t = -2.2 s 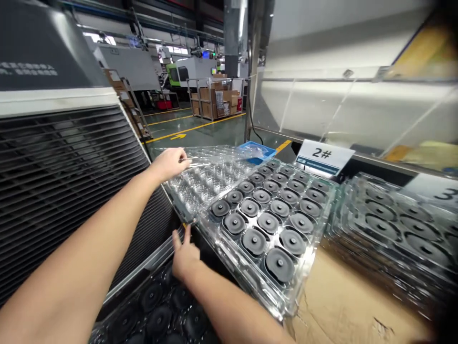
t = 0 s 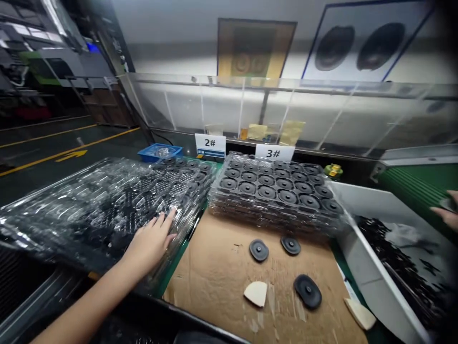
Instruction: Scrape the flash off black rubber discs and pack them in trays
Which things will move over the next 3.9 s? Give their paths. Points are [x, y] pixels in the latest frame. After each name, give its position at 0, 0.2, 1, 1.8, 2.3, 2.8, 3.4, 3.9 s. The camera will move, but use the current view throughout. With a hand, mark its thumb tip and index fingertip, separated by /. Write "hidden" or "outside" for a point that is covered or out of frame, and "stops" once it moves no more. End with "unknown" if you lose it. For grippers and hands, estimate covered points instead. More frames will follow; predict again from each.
clear plastic tray: [97, 204] [119, 207] hidden [145, 200] [139, 201] [145, 196] stops
black rubber disc: hidden hidden [217, 260] [217, 262] [251, 314] outside [255, 314] [228, 282]
left hand: [174, 230]/[175, 210] [145, 253]/[152, 228] unknown

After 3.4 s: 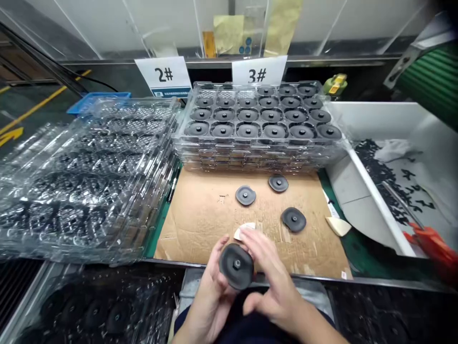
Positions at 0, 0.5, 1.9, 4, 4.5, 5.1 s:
black rubber disc: [236, 266] [206, 240] [244, 267] [245, 268] [249, 260] [232, 245]
cream wedge-shaped scraper: [245, 230] [238, 240] [267, 218] [234, 235] [287, 234] [275, 245]
left hand: [221, 275]/[227, 240] [189, 245]/[200, 225] [230, 270]/[243, 238] [233, 281]/[239, 233] [243, 278]/[243, 232] [215, 246]/[226, 222]
right hand: [244, 306]/[243, 237] [242, 243]/[234, 236] [277, 222]/[262, 208] [270, 247]/[247, 239] [288, 244]/[279, 225] [283, 246]/[269, 235]

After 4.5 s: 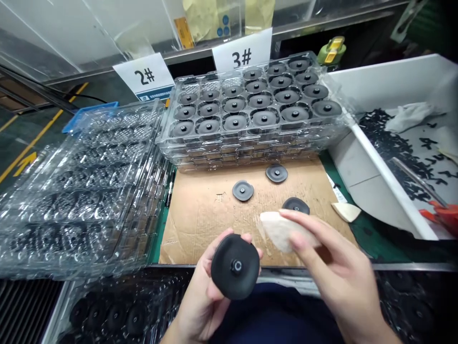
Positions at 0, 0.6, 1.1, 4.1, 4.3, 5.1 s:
black rubber disc: [235, 267] [221, 248] [220, 245] hidden [230, 261] [219, 267]
cream wedge-shaped scraper: [281, 230] [269, 243] [251, 250] [230, 239] [221, 245] [196, 247]
left hand: [226, 289]/[230, 234] [201, 253]/[215, 224] [211, 253]/[211, 222] unknown
right hand: [281, 242]/[269, 223] [276, 244]/[261, 234] [260, 258]/[239, 245] [229, 259]/[207, 260] [244, 249]/[216, 253] [238, 257]/[207, 248]

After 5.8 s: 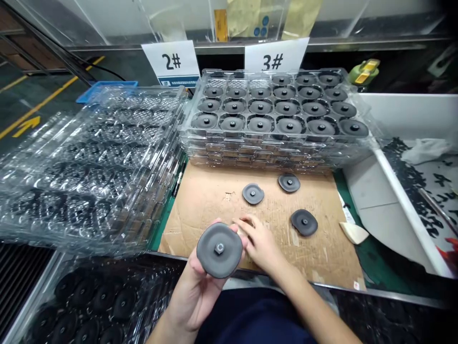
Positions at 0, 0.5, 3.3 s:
black rubber disc: [219, 249] [243, 261] [261, 81]
left hand: [190, 254]/[214, 225] [243, 284]/[205, 229] [248, 234]/[274, 237]
right hand: [247, 233]/[238, 220] [269, 259]/[259, 238] [396, 168]/[365, 124]

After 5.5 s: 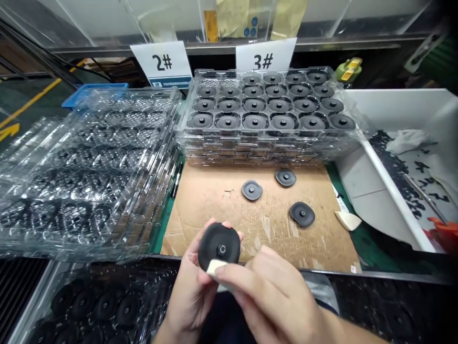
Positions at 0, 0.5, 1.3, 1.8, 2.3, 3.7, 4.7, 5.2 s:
black rubber disc: [220, 248] [229, 246] [242, 244] [239, 248] [252, 260] [255, 254] [229, 236] [237, 250]
cream wedge-shaped scraper: [218, 270] [249, 236] [260, 239] [235, 223] [242, 248] [266, 224] [244, 257] [255, 226]
right hand: [231, 277]/[208, 256] [277, 267]/[247, 245] [266, 238]/[255, 230] [245, 244]/[227, 223] [272, 251]/[239, 249] [272, 237]/[246, 231] [251, 267]/[226, 250] [282, 250]/[254, 231]

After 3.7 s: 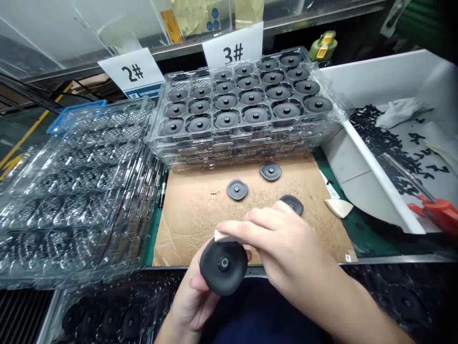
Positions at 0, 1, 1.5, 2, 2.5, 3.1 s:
black rubber disc: [223, 265] [199, 248] [204, 263] [210, 273] [210, 261] [229, 272]
cream wedge-shaped scraper: [223, 235] [189, 279] [202, 242] [219, 222] [244, 227] [245, 231]
left hand: [202, 279]/[229, 246] [192, 260]/[197, 228] [184, 267]/[201, 236] [180, 295]/[215, 235] [177, 265]/[209, 222] [242, 301]/[203, 219]
right hand: [231, 248]/[205, 244] [201, 287]/[178, 270] [233, 264]/[207, 246] [242, 226]/[218, 217] [262, 230]/[249, 221] [242, 282]/[226, 264]

